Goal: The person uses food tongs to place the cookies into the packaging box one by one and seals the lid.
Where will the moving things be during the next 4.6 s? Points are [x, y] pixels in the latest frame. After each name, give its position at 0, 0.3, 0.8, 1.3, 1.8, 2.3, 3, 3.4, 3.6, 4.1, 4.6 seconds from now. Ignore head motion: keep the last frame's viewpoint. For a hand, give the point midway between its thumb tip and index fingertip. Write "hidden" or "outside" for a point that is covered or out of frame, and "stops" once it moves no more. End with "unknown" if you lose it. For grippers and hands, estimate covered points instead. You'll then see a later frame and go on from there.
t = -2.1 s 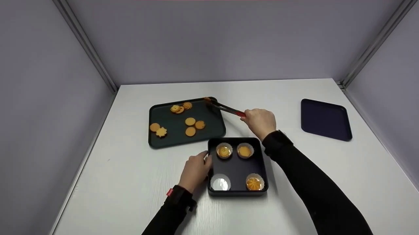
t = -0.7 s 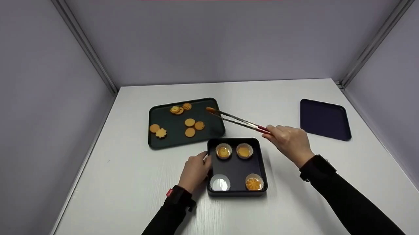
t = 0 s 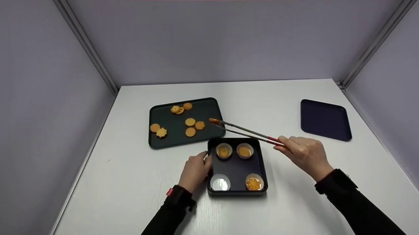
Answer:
metal tongs with red handles: [257, 136] [262, 143] [268, 155] [271, 168] [269, 174] [267, 179] [264, 178] [266, 176] [267, 176] [268, 174] [283, 156]
pretzel-shaped cookie: [214, 121] [216, 127] [219, 142] [220, 160] [219, 170] [219, 179] [218, 178] [219, 175] stops
white paper cookie cup: [220, 183] [220, 183] [220, 183] [220, 183] [220, 183] [220, 181] [218, 176] [220, 173] stops
right hand: [277, 145] [283, 152] [292, 164] [294, 173] [293, 179] [292, 183] [287, 181] [289, 179] [290, 179] [291, 176] [304, 165]

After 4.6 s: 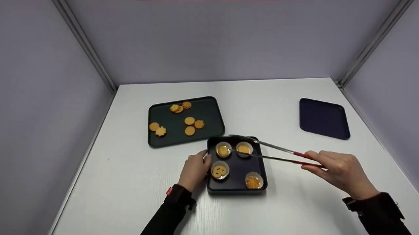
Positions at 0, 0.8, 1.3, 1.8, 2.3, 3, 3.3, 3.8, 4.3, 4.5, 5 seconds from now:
metal tongs with red handles: [283, 154] [293, 131] [293, 131] [292, 133] [291, 133] [289, 135] stops
right hand: [304, 163] [305, 145] [304, 145] [302, 146] [300, 147] [300, 150] [299, 152] [299, 155] [304, 135] [305, 134] [312, 134]

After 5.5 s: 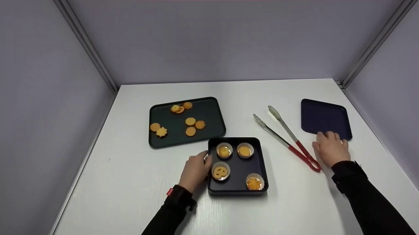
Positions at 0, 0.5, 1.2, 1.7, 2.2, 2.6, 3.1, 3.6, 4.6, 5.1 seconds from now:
dark blue square lid: [326, 119] [326, 122] [326, 131] [328, 131] [317, 122] [312, 119] [290, 124] [271, 127] [259, 123] [253, 129]
left hand: [209, 154] [209, 153] [209, 154] [210, 154] [209, 153] [209, 153] [205, 144] [222, 138] [222, 125] [218, 127]
right hand: [316, 139] [313, 138] [314, 145] [314, 132] [324, 116] [324, 109] [308, 112] [289, 116] [288, 113] [285, 111]

